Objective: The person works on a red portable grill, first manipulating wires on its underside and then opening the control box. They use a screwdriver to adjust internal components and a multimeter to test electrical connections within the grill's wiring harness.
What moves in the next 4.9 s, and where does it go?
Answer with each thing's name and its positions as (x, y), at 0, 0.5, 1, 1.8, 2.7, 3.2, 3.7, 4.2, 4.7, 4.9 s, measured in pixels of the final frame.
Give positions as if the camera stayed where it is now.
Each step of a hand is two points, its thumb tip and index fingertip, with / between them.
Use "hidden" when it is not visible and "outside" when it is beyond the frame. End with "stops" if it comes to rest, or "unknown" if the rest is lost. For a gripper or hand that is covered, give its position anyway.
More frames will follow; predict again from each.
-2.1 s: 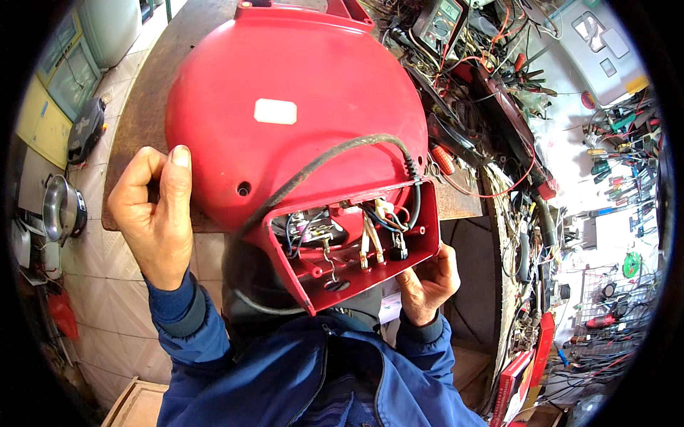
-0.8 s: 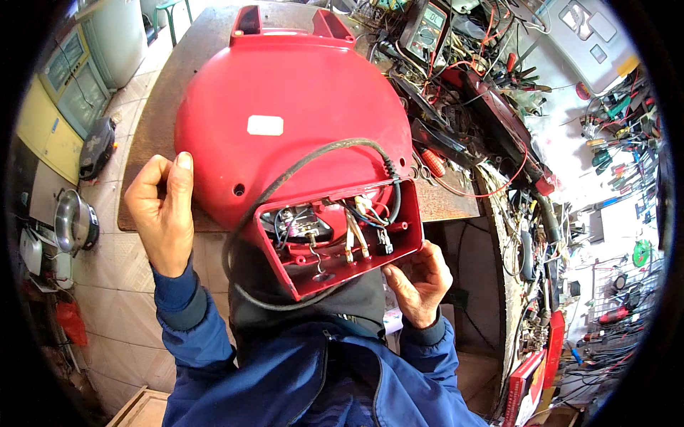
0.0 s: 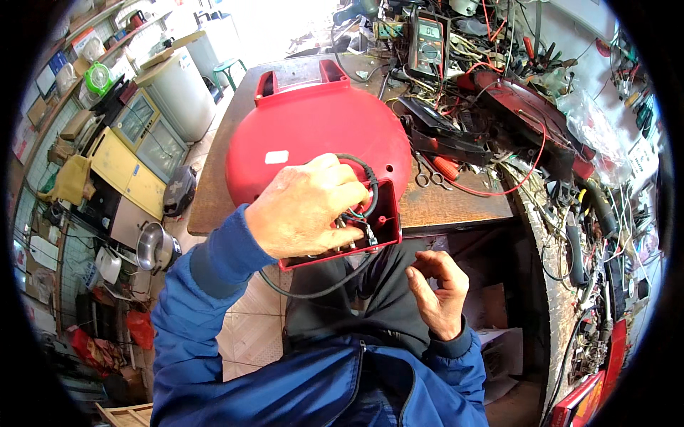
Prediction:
bundle of wires with white connectors: (351, 215) (346, 216) (345, 212) (343, 206) stops
left hand: (352, 227)/(357, 202) (349, 207)/(353, 193) (347, 229)/(359, 222) (348, 222)/(361, 211) (311, 188)/(317, 165) (209, 162)/(222, 175) (207, 164)/(217, 178) stops
right hand: (408, 269)/(416, 257) (407, 276)/(415, 265) (403, 279)/(410, 268) (396, 282)/(402, 273) (413, 277)/(419, 272) (450, 178)/(443, 195) (450, 182)/(444, 197) (455, 179)/(451, 198) stops

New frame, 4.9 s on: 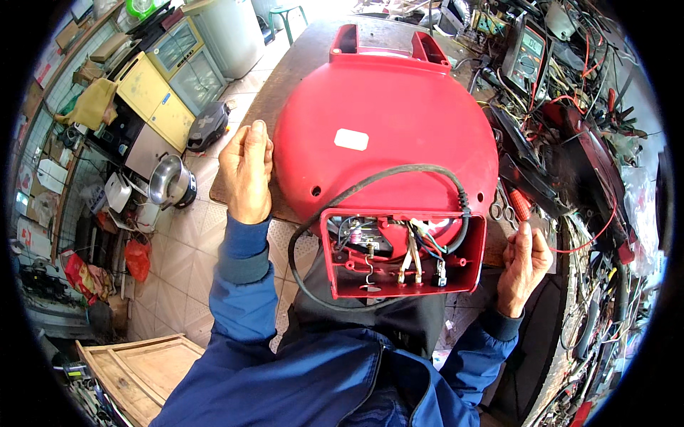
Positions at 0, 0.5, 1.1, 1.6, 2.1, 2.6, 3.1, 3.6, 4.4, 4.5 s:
left hand: (256, 122)/(265, 144) (252, 123)/(261, 143) (254, 122)/(261, 146) (343, 186)/(346, 165) (410, 218)/(425, 211) (394, 216)/(418, 208) (394, 226)/(418, 223) (408, 233)/(417, 221) (407, 224)/(424, 212) (409, 235)/(429, 223)
right hand: (525, 223)/(514, 241) (521, 223)/(510, 236) (516, 224)/(507, 240) (512, 220)/(504, 237) (508, 220)/(502, 239) (508, 220)/(502, 240) (506, 221)/(501, 239) (505, 223)/(500, 240) (509, 224)/(503, 239) (510, 224)/(503, 237)

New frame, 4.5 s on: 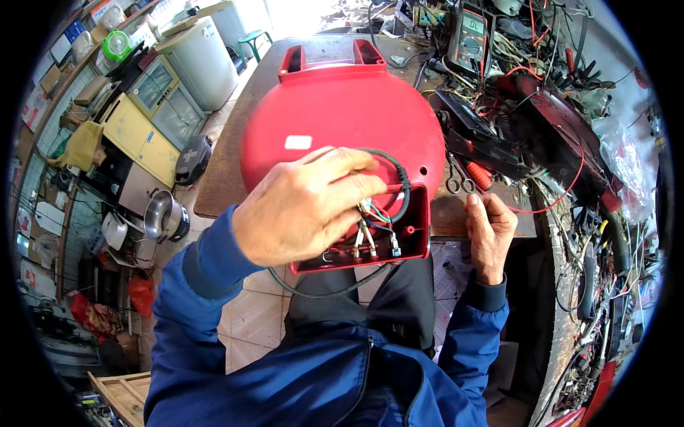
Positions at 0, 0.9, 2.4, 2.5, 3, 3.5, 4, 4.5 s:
red-handled needle-nose pliers: hidden hidden (470, 153) (474, 151) (479, 142) (526, 154) (560, 201) (490, 256)
bundle of wires with white connectors: (367, 207) hidden (362, 223) (363, 223) (376, 216) (381, 217) stops
left hand: (356, 214)/(370, 199) (382, 238)/(386, 230) (345, 281)/(359, 243) (346, 279)/(361, 241) (355, 276)/(361, 243) (361, 275)/(362, 246) (363, 270)/(359, 242) (363, 269)/(356, 239)
right hand: (471, 195)/(468, 210) (462, 202)/(461, 212) (478, 168)/(487, 168) (476, 165)/(486, 166) (478, 143)/(496, 154) (524, 162)/(542, 172) (568, 232)/(542, 247) (491, 278)/(500, 271)

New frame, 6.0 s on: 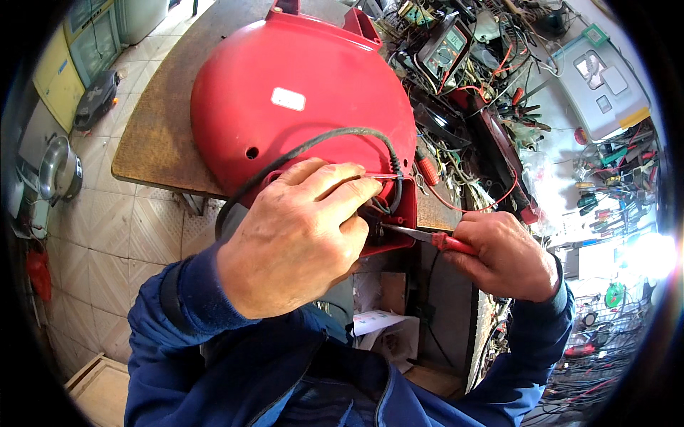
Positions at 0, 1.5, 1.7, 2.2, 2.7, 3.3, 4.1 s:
red-handled needle-nose pliers: (440, 241) (386, 296) (384, 300) (376, 304) (365, 300) (352, 300) (346, 306)
bundle of wires with white connectors: (374, 205) (357, 188) (362, 182) (352, 202) (351, 221) (355, 206) (357, 182)
left hand: (341, 256)/(345, 230) (342, 199)/(379, 181) (354, 187)/(381, 175) (337, 213)/(361, 192) (324, 247)/(345, 222) (344, 219)/(364, 194) (350, 183)/(360, 169)
right hand: (450, 257)/(461, 253) (396, 313)/(401, 306) (392, 316)/(397, 309) (385, 319)/(387, 312) (375, 313)/(379, 308) (359, 313)/(362, 306) (353, 318)/(357, 310)

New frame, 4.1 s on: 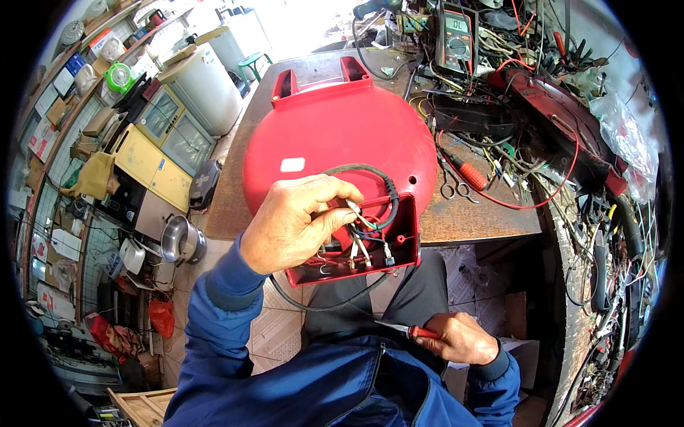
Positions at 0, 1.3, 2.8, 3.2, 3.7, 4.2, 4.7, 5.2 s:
bundle of wires with white connectors: (357, 212) (356, 214) (356, 216) (357, 219) (351, 214) (349, 213) (348, 222) (347, 225)
left hand: (350, 215)/(357, 201) (349, 214)/(355, 201) (347, 220)/(356, 205) (346, 217)/(356, 207) (340, 209)/(352, 202) (334, 207)/(344, 200) (331, 225)/(339, 214) (332, 239)/(337, 226)

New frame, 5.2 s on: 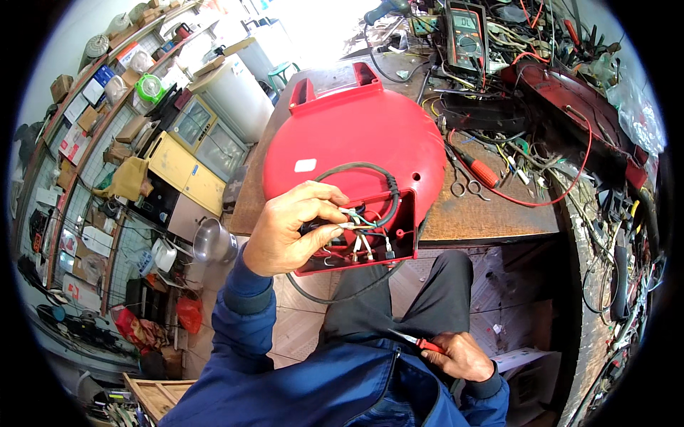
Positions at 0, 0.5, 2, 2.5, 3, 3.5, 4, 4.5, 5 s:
red-handled needle-nose pliers: (422, 344) (419, 343) (414, 343) (445, 342) (476, 281) (459, 258) (455, 255) (449, 245) (506, 162)
bundle of wires with white connectors: (353, 220) (356, 217) (359, 205) (364, 215) (371, 214) (373, 214) (372, 214) (375, 216) (369, 219)
left hand: (338, 233)/(342, 221) (341, 228)/(344, 213) (350, 209)/(347, 201) (348, 226)/(355, 204) (357, 221)/(360, 204) (361, 223)/(358, 209) (358, 222)/(357, 209) (358, 226)/(360, 209) (357, 226)/(362, 204)
right hand: (422, 357)/(433, 351) (418, 355)/(429, 352) (414, 355)/(423, 351) (442, 358)/(446, 347) (476, 310)/(489, 293) (465, 279)/(488, 275) (467, 279)/(482, 267) (459, 264)/(476, 254) (502, 178)/(515, 192)

